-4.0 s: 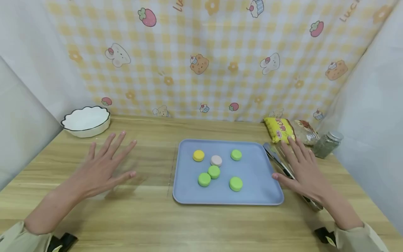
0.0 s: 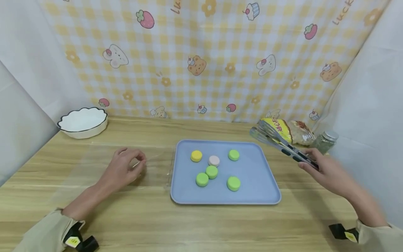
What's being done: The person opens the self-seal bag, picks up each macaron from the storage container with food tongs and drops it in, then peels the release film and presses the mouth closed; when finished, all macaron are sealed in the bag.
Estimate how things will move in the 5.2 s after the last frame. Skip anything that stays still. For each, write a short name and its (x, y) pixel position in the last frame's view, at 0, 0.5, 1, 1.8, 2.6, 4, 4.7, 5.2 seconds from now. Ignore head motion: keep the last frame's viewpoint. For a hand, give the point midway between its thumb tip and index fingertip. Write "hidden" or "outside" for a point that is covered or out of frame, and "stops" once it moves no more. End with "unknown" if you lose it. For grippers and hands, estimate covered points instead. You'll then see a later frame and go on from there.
clear self-seal bag: (117, 169) (118, 168) (117, 167) (118, 166) (117, 165) (112, 165) (112, 164) (106, 163)
metal food tongs: (286, 147) (270, 160) (267, 163) (256, 156) (213, 156) (165, 159) (140, 158) (131, 158)
green macaron: (234, 155) (234, 155) (233, 154) (221, 146) (179, 153) (141, 157) (114, 155) (93, 154)
left hand: (140, 163) (140, 160) (140, 159) (140, 157) (141, 155) (140, 151) (132, 149) (133, 147)
right hand: (300, 159) (284, 168) (280, 169) (269, 162) (227, 160) (179, 161) (153, 159) (143, 159)

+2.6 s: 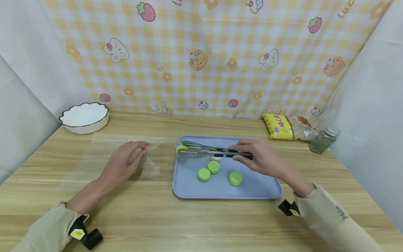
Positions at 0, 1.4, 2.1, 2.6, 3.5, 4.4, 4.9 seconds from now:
metal food tongs: (215, 152) (169, 154) (144, 153) (135, 154) (151, 153) (260, 151) (272, 164)
green macaron: (181, 149) (143, 153) (116, 151) (95, 150) (101, 158) stops
left hand: (143, 151) (142, 147) (135, 145) (135, 142) (139, 146) (141, 150) (141, 149)
right hand: (229, 156) (181, 157) (155, 155) (145, 155) (166, 156) (281, 157) (288, 164)

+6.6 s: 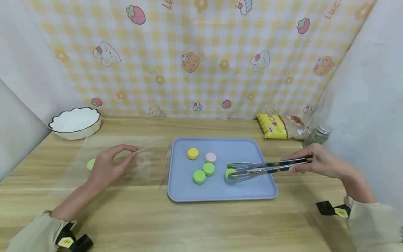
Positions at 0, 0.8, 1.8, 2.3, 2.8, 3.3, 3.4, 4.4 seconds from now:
metal food tongs: (269, 168) (238, 147) (184, 147) (163, 154) (146, 159) (135, 163) (132, 165) (157, 165)
green macaron: (231, 174) (199, 151) (152, 152) (132, 158) (117, 166) hidden hidden (91, 182)
left hand: (132, 154) (132, 152) (130, 150) (128, 148) (126, 146) (125, 146) (126, 147) (127, 151)
right hand: (287, 166) (257, 147) (196, 146) (173, 153) (158, 156) (145, 160) (143, 162) (170, 164)

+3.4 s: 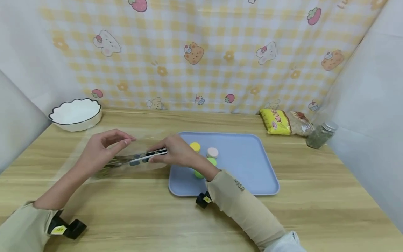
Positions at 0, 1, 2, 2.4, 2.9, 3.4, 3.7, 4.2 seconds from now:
metal food tongs: (133, 160) (159, 160) (235, 145) (225, 147) (223, 149) (218, 144) (197, 147) (168, 154)
yellow macaron: (195, 147) (195, 147) (195, 147) (195, 147) (193, 147) (185, 141) (165, 146) (138, 154)
right hand: (144, 157) (172, 160) (248, 148) (239, 150) (236, 152) (230, 147) (210, 148) (179, 152)

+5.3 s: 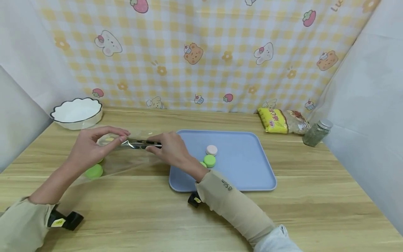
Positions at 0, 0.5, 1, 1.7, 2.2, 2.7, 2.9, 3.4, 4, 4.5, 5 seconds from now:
metal food tongs: (135, 143) (139, 143) (204, 141) (247, 145) (244, 146) (244, 144) (243, 142) (216, 139) (180, 142) (160, 143) (146, 145)
pale pink macaron: (212, 150) (212, 150) (212, 150) (212, 150) (212, 150) (213, 143) (210, 140) (179, 137) (148, 143) (128, 146) (114, 150)
right hand: (142, 145) (150, 143) (215, 143) (261, 146) (257, 149) (258, 146) (257, 145) (231, 141) (191, 141) (171, 142) (157, 143)

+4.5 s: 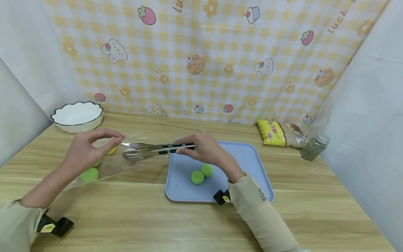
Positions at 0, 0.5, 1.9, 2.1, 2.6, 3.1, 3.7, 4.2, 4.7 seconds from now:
metal food tongs: (161, 149) (147, 151) (199, 147) (227, 149) (245, 157) (245, 163) (245, 163) (244, 157) (224, 145)
pale pink macaron: (129, 151) (115, 154) (110, 162) stops
green macaron: (207, 170) (207, 170) (207, 170) (207, 170) (207, 170) (207, 170) (209, 168) (208, 160) (187, 145)
right hand: (172, 149) (158, 149) (212, 148) (240, 150) (260, 157) (258, 162) (258, 162) (258, 158) (237, 145)

